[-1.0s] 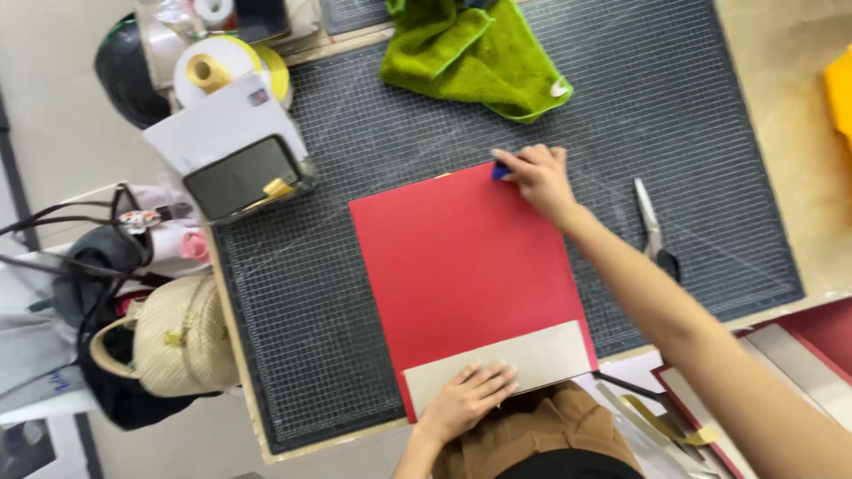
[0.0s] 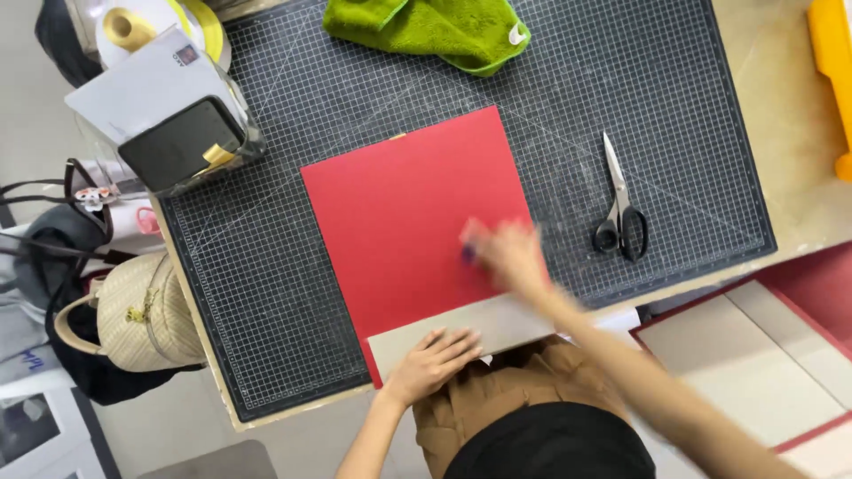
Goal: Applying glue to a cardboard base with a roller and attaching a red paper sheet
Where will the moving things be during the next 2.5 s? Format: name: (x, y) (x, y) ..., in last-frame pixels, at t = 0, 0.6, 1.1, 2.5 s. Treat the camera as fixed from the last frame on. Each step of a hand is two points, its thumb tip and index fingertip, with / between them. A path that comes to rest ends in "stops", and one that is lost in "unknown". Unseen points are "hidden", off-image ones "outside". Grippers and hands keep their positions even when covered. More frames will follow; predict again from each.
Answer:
small blue plastic scraper: (470, 250) (454, 278) (498, 283) (554, 155)
left hand: (455, 360)/(479, 346) (415, 376)/(438, 373) (396, 388)/(412, 381) (400, 387)/(405, 381)
right hand: (470, 241)/(488, 244) (460, 287)/(459, 270) (475, 291)/(490, 272) (544, 129)/(551, 126)

